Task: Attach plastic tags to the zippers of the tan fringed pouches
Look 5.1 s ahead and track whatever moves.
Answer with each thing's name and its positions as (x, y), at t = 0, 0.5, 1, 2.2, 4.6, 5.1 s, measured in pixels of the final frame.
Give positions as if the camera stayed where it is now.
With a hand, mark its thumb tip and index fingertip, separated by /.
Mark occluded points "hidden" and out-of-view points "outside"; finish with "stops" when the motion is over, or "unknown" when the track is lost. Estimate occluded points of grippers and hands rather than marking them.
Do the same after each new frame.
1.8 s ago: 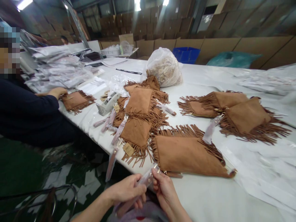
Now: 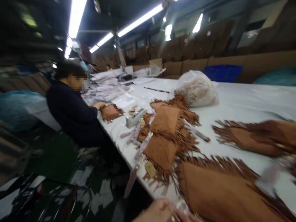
plastic-wrapped wrist strap: (179, 213) outside outside outside hidden outside
left hand: (173, 198)/(173, 207) (176, 211)/(173, 221) (175, 211)/(172, 216) outside unknown

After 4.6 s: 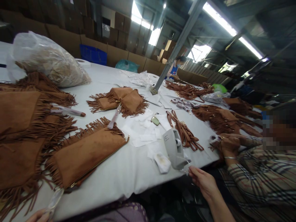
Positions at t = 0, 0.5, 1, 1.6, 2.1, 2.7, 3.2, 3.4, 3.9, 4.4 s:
plastic-wrapped wrist strap: hidden (36, 213) (38, 215) (44, 210) (45, 211) (43, 218) (41, 213) (41, 214) outside outside
piece of clear tape: (186, 169) (143, 179) (71, 195) (47, 205) (46, 208) hidden hidden hidden hidden hidden

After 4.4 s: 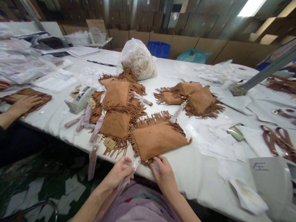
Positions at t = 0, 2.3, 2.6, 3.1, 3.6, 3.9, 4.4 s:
tan fringed pouch: (158, 138) (160, 147) (159, 146) (160, 144) (160, 144) (160, 141) (160, 141)
small translucent plastic zipper sleeve: hidden hidden hidden (230, 160) (189, 151) (166, 144) (159, 144)
left hand: (134, 166)/(130, 162) (151, 157)/(148, 162) (151, 157)/(147, 161) (151, 156)/(148, 161) (150, 154)/(149, 159) stops
right hand: (154, 166)/(152, 160) (201, 154)/(198, 148) (231, 162)/(222, 154) (231, 158)/(227, 161) (192, 147)/(190, 149) (166, 144)/(165, 145) (160, 146)/(158, 147)

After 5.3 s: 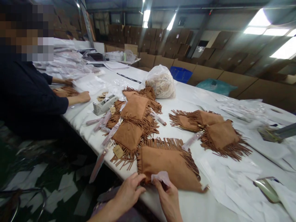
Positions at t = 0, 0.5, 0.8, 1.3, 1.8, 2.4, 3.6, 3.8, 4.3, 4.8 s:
small translucent plastic zipper sleeve: (161, 178) (149, 194) (133, 201) (137, 205) (136, 203) (136, 195) (140, 206) (137, 202) (137, 198) (137, 210)
left hand: (142, 187)/(147, 178) (137, 176)/(138, 184) (141, 195)/(138, 198) (140, 200)/(138, 202) (142, 200)/(136, 201) (137, 198)/(134, 200) (139, 195)/(138, 195) (137, 191)/(138, 184) (133, 192)/(138, 191) (140, 195)/(138, 204)
right hand: (155, 178)/(154, 181) (147, 189)/(143, 181) (152, 192)/(150, 180) (148, 191)/(144, 191) (148, 196)/(142, 190) (147, 193)/(141, 192) (149, 187)/(147, 201) (146, 182)/(146, 195) (146, 184)/(146, 195) (146, 187)/(145, 197)

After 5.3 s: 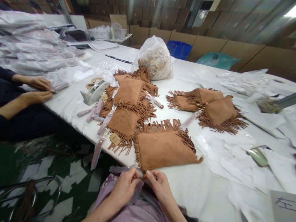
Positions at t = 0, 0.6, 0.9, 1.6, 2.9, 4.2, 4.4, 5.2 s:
tan fringed pouch: (166, 148) (166, 148) (166, 148) (166, 148) (165, 149) (174, 165) stops
small translucent plastic zipper sleeve: (138, 188) (137, 193) (144, 196) (151, 199) (137, 184) (138, 184) (140, 182) (136, 179)
left hand: (136, 178)/(140, 179) (141, 172)/(141, 178) (146, 176)/(144, 179) (145, 184)/(141, 185) (141, 175)/(143, 181) (147, 170)/(142, 176) (144, 168)/(142, 175) (141, 168)/(138, 174)
right hand: (146, 170)/(146, 178) (145, 184)/(141, 194) (144, 185)/(142, 196) (149, 183)/(148, 196) (145, 167)/(147, 181) (150, 168)/(154, 188) (149, 169)/(150, 188) (142, 165)/(147, 179)

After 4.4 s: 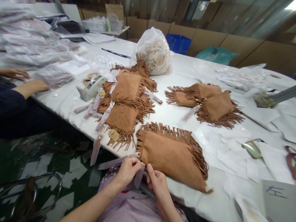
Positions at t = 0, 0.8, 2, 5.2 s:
small translucent plastic zipper sleeve: (139, 176) (136, 173) (139, 166) (136, 171)
left hand: (144, 163)/(142, 169) (141, 163)/(137, 169) (137, 163)/(140, 162) (140, 166)/(138, 170)
right hand: (148, 164)/(149, 181) (142, 159)/(147, 173) (139, 161)/(140, 168) (178, 193)/(174, 197)

